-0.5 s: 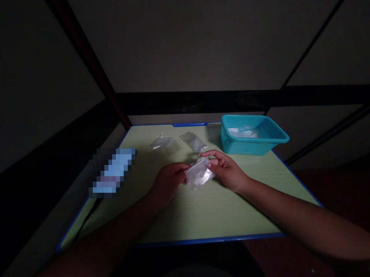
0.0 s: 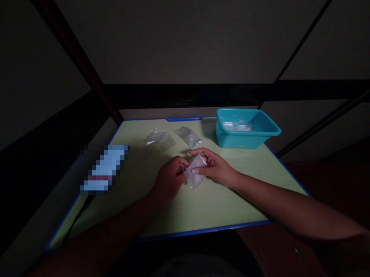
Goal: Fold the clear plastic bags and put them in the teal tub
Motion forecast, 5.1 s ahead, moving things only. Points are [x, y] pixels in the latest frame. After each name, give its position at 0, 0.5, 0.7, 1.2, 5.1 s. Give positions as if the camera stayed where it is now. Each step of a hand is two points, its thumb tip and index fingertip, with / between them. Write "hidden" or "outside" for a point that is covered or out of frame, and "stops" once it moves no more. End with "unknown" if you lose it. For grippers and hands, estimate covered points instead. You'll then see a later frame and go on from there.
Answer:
small folded clear plastic bag: [195, 172] [198, 169] [197, 165] [197, 164] [227, 132]
left hand: [190, 175]/[188, 169] [190, 159]/[187, 160] [197, 168]/[192, 165] [192, 168]/[191, 169] unknown
right hand: [193, 173]/[191, 155] [196, 170]/[193, 156] [196, 167]/[195, 152] [198, 163]/[198, 150] [225, 130]/[219, 129]

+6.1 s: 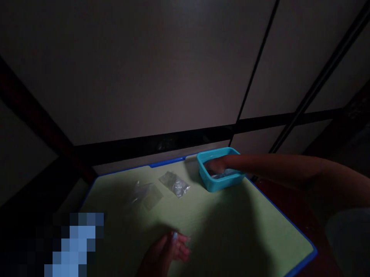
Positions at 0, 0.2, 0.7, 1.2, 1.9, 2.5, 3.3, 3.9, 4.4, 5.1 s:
clear plastic bag: [144, 196] [144, 196] [142, 195] [167, 218] [193, 241] [187, 239] [184, 242] [179, 230] [180, 235] [184, 228]
right hand: [210, 177]/[209, 177] [212, 173]/[209, 174] [207, 212]/[199, 206] [192, 239]/[187, 228] [194, 234]/[188, 222] [194, 224]/[196, 233] [193, 229]/[195, 242] [197, 276]/[181, 255] [194, 252]/[180, 223] [194, 233]/[200, 238]

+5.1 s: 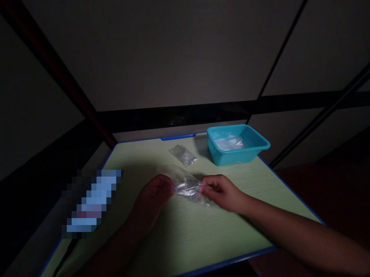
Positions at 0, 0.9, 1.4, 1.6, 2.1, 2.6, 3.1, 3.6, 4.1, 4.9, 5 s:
clear plastic bag: [188, 189] [191, 183] [200, 198] [197, 198] [183, 202] [177, 202] [178, 201] [179, 200] [175, 197] stops
left hand: [176, 188]/[172, 187] [164, 182]/[168, 178] [189, 214]/[181, 193] [186, 211]/[182, 194] [176, 189]/[173, 203] [171, 179]/[169, 193] [193, 219]/[194, 195] [184, 206]/[184, 183] [177, 194]/[176, 181] [179, 199]/[173, 180] [177, 195]/[170, 176]
right hand: [196, 191]/[201, 198] [200, 174]/[205, 181] [198, 182]/[201, 192] [197, 182]/[201, 190] [196, 189]/[196, 185] [195, 204]/[189, 186] [198, 189]/[195, 188] [198, 188]/[196, 189] [202, 192]/[200, 196] [202, 222]/[187, 198] [203, 223]/[188, 199]

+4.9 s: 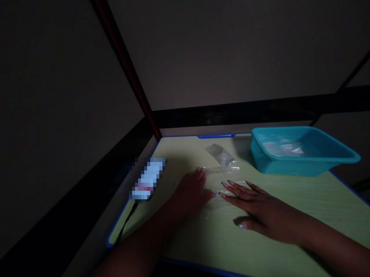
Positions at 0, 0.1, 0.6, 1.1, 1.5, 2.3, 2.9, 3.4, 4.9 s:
clear plastic bag: [211, 191] [211, 192] [211, 196] [223, 197] [222, 209] [214, 215] [219, 220] [212, 216] [213, 214]
left hand: [214, 195]/[209, 176] [212, 191]/[205, 172] [205, 183]/[198, 164] [220, 212]/[214, 176] [225, 239]/[224, 188] [209, 189]/[202, 172] [227, 213]/[226, 191] [206, 184]/[200, 170] [204, 174]/[203, 166]
right hand: [239, 225]/[222, 197] [240, 228]/[223, 198] [249, 236]/[227, 203] [239, 203]/[230, 189] [236, 218]/[221, 192] [244, 235]/[223, 199] [248, 248]/[223, 195] unknown

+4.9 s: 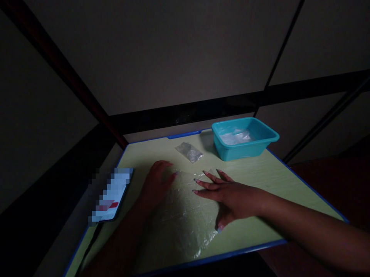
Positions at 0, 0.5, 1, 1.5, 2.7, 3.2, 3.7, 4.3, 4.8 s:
clear plastic bag: [186, 212] [196, 195] [192, 189] [193, 187] [193, 190] [194, 192] [192, 195] [190, 197] [186, 196]
left hand: [175, 175]/[173, 167] [191, 201]/[187, 180] [183, 207]/[174, 201] [168, 199]/[168, 201] [185, 201]/[181, 198] [185, 196]/[182, 178] [186, 188]/[178, 166] [197, 199]/[188, 166] [172, 176]/[161, 155]
right hand: [218, 232]/[195, 192] [212, 210]/[201, 177] [211, 204]/[202, 174] [212, 203]/[202, 175] [211, 216]/[196, 181] [212, 220]/[197, 184] [213, 221]/[197, 184] [213, 222]/[196, 186] [208, 204]/[194, 175]

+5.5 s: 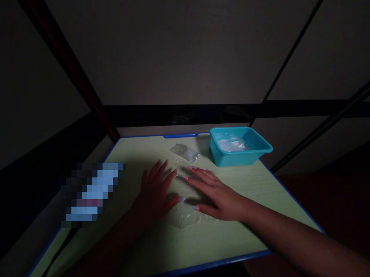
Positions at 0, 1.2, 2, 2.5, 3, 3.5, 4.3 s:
clear plastic bag: [186, 196] [180, 209] [180, 214] [181, 205] [175, 198] [174, 199] [183, 192]
left hand: [179, 192]/[175, 172] [165, 169]/[167, 179] [174, 188]/[176, 177] [187, 206]/[183, 174] [153, 165]/[173, 171] [166, 177]/[178, 179] [166, 195]/[174, 189]
right hand: [197, 209]/[185, 179] [197, 193]/[193, 175] [196, 203]/[183, 183] [198, 203]/[187, 180] outside/[180, 248] [204, 257]/[175, 227] [203, 208]/[197, 194]

